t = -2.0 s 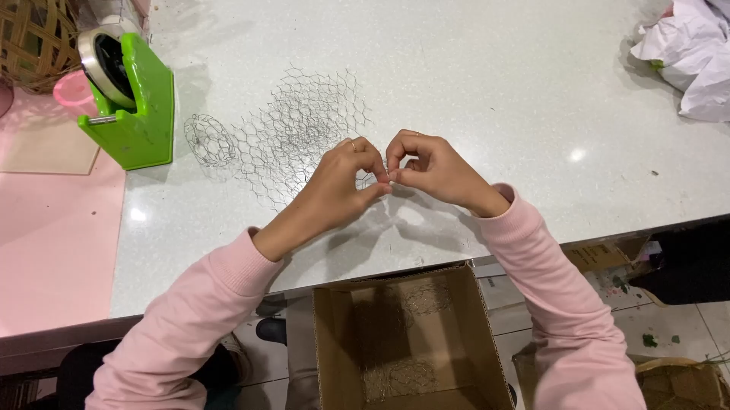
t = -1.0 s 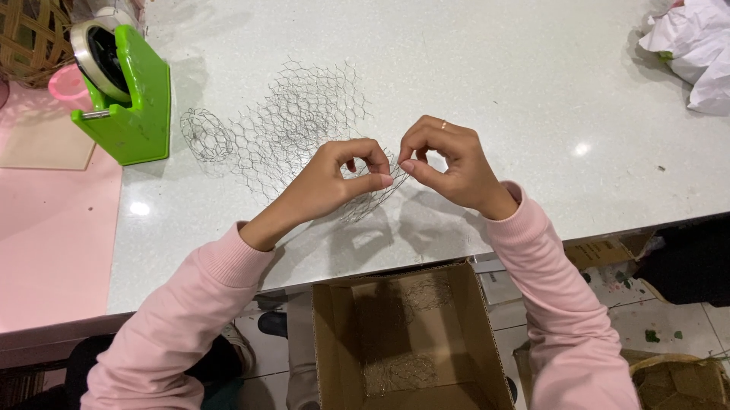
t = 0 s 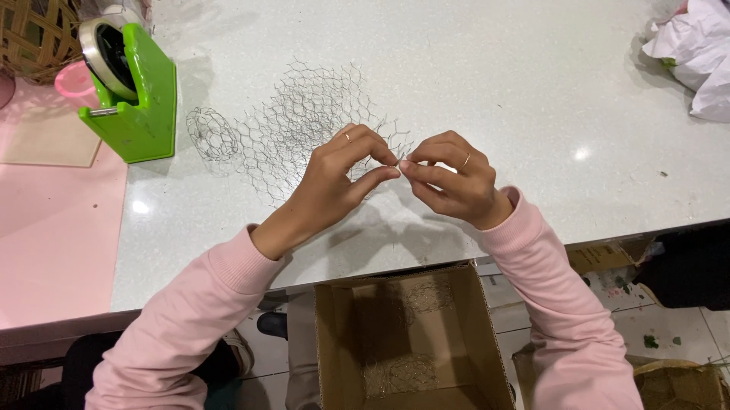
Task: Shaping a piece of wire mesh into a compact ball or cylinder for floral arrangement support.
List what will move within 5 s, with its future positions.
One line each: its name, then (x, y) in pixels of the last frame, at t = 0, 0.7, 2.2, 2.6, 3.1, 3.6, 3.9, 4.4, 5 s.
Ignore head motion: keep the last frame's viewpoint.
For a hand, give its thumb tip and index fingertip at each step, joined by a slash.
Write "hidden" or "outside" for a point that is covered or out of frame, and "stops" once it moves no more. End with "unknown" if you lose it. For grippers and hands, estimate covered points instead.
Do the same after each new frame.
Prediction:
small piece of wire mesh: (368, 157) (368, 169) (367, 170) (368, 173) (376, 174) (381, 168) (386, 167) (384, 171) (362, 140)
left hand: (397, 169)/(394, 167) (399, 179)/(397, 173) (384, 168)/(384, 167) (379, 150)/(379, 143) (388, 160)/(385, 149) (387, 154)/(378, 134) (374, 132)/(373, 105) (410, 188)/(410, 130) (375, 133)/(347, 96)
right hand: (410, 164)/(405, 172) (402, 170)/(402, 161) (398, 158)/(394, 158) (401, 156)/(401, 120) (402, 159)/(400, 139) (406, 155)/(407, 138) (415, 148)/(417, 131) (410, 152)/(412, 137) (380, 176)/(384, 162)

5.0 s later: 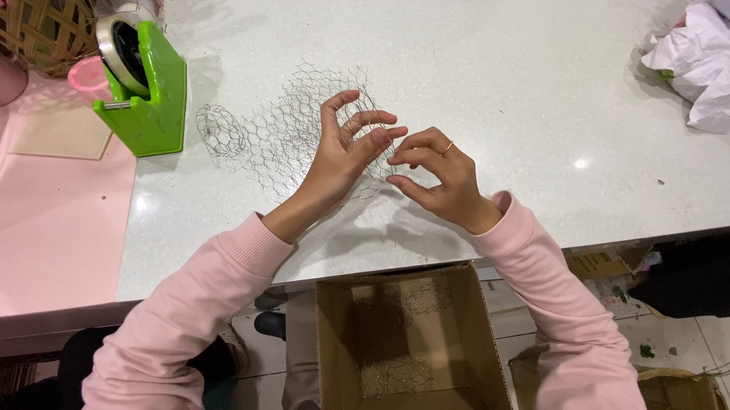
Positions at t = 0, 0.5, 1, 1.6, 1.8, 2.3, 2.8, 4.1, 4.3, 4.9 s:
small piece of wire mesh: (371, 139) (372, 160) (377, 174) (380, 160) (381, 160) (377, 156) (376, 151) (382, 149) stops
left hand: (384, 132)/(357, 96) (392, 149)/(395, 131) (397, 164)/(396, 154) (405, 157)/(401, 148) (405, 156)/(401, 151) (402, 154)/(398, 147) (403, 152)/(389, 146) (399, 153)/(375, 151) (401, 155)/(378, 150) (403, 152)/(382, 152)
right hand: (387, 175)/(391, 161) (408, 153)/(403, 156) (411, 142)/(407, 139) (408, 143)/(414, 141) (407, 144)/(409, 144) (404, 143)/(408, 140) (410, 144)/(406, 139) (407, 144)/(413, 137) stops

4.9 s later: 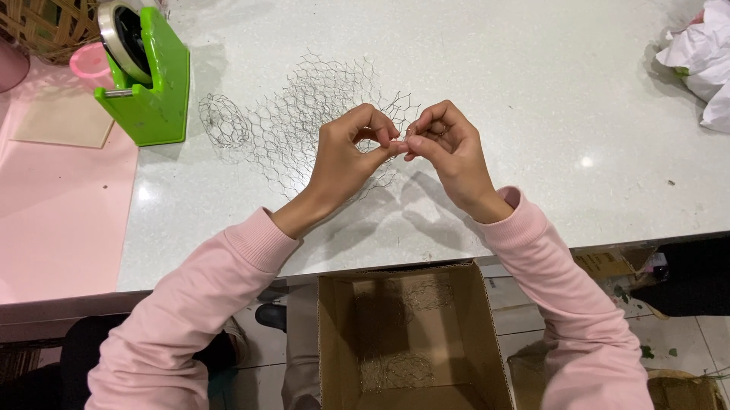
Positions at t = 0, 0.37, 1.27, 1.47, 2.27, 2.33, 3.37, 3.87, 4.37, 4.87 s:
small piece of wire mesh: (386, 139) (386, 139) (390, 138) (387, 130) (382, 136) (382, 136) (379, 139) (377, 135) (402, 123) (382, 133)
left hand: (408, 146)/(387, 146) (409, 148)/(390, 149) (407, 149)/(389, 146) (407, 140)/(384, 153) (406, 145)/(380, 153) (406, 145)/(379, 152) (403, 146)/(379, 147) (395, 145)/(378, 147) (419, 175)/(420, 165) (400, 145)/(382, 129)
right hand: (413, 137)/(420, 128) (411, 140)/(420, 127) (412, 138)/(428, 124) (412, 130)/(422, 130) (412, 133)/(401, 138) (412, 135)/(403, 140) (405, 143)/(403, 139) (409, 128)/(410, 119) (432, 102)/(436, 102) (401, 126)/(395, 124)

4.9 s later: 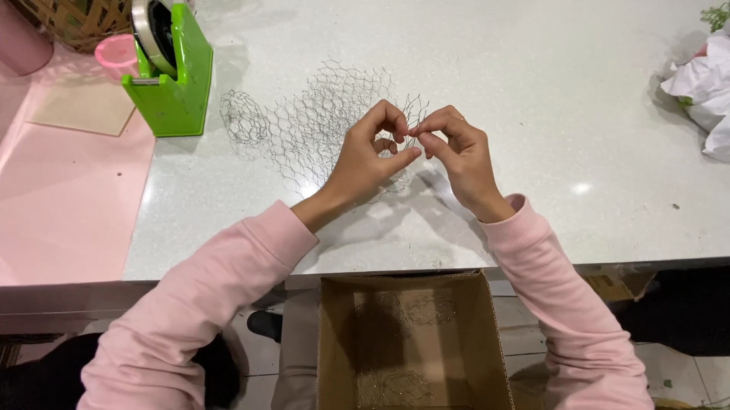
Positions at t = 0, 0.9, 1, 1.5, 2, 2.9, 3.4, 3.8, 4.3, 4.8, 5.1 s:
small piece of wire mesh: (403, 139) (400, 138) (398, 138) (393, 146) (385, 160) (401, 138) (404, 137) (403, 138) (405, 129) stops
left hand: (421, 152)/(404, 134) (412, 148)/(404, 131) (408, 148)/(406, 134) (401, 159)/(402, 147) (406, 161)/(401, 133) (420, 150)/(402, 141) (425, 151)/(405, 135) (423, 151)/(397, 139) (425, 154)/(402, 147) (421, 147)/(403, 139) (416, 144)/(398, 134)
right hand: (422, 133)/(415, 132) (418, 132)/(440, 115) (410, 137)/(417, 137) (407, 154)/(415, 151) (412, 146)/(424, 150) (419, 139)/(420, 134) (424, 139)/(423, 134) (425, 135)/(421, 132) (423, 141)/(418, 140) (425, 135)/(421, 132) (426, 136)/(421, 133)

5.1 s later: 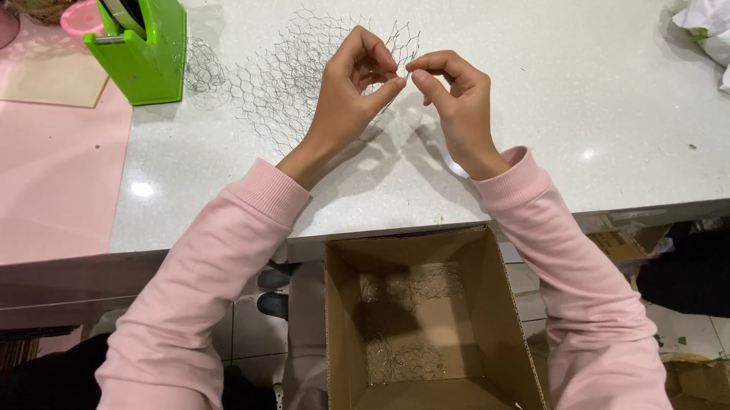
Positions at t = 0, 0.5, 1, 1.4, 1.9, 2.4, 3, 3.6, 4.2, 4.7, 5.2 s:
small piece of wire mesh: (390, 66) (392, 71) (407, 74) (410, 79) (407, 80) (406, 80) (396, 86) (398, 90) (400, 98) (401, 96) (405, 102)
left hand: (405, 79)/(384, 68) (401, 84)/(384, 61) (408, 85)/(392, 68) (412, 97)/(402, 67) (409, 94)/(402, 72) (413, 103)/(385, 17) (416, 111)/(409, 74) (421, 125)/(415, 81) (422, 140)/(412, 84) (419, 120)/(415, 80) (429, 132)/(427, 91)
right hand: (416, 73)/(411, 70) (411, 78)/(427, 58) (406, 85)/(434, 66) (413, 81)/(427, 71) (416, 80)/(424, 74) (419, 83)/(433, 73) (410, 84)/(423, 78) (422, 72)/(426, 58) (421, 71)/(420, 70) (422, 72)/(429, 61) (426, 69)/(438, 60)

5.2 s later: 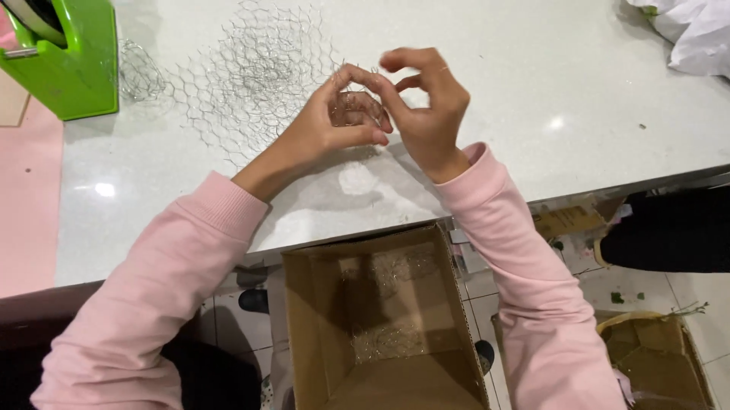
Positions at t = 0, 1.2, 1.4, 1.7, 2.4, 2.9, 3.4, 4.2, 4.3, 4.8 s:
small piece of wire mesh: (359, 108) (361, 122) (362, 117) (357, 124) (357, 116) (362, 119) (365, 114) (361, 116) (363, 117) (351, 95)
left hand: (386, 138)/(381, 94) (383, 131)/(378, 91) (382, 127)/(373, 92) (387, 141)/(362, 88) (389, 123)/(379, 81) (388, 136)/(384, 77) (369, 123)/(374, 65) (379, 132)/(385, 102) (379, 136)/(385, 106) (364, 103)/(362, 56)
right hand: (378, 73)/(388, 64) (379, 74)/(373, 71) (380, 74)/(374, 68) (368, 86)/(375, 71) (375, 77)/(373, 66) (374, 76)/(367, 77) (377, 75)/(381, 67) (384, 85)/(387, 72) (382, 78)/(392, 67) (391, 75)/(395, 29)

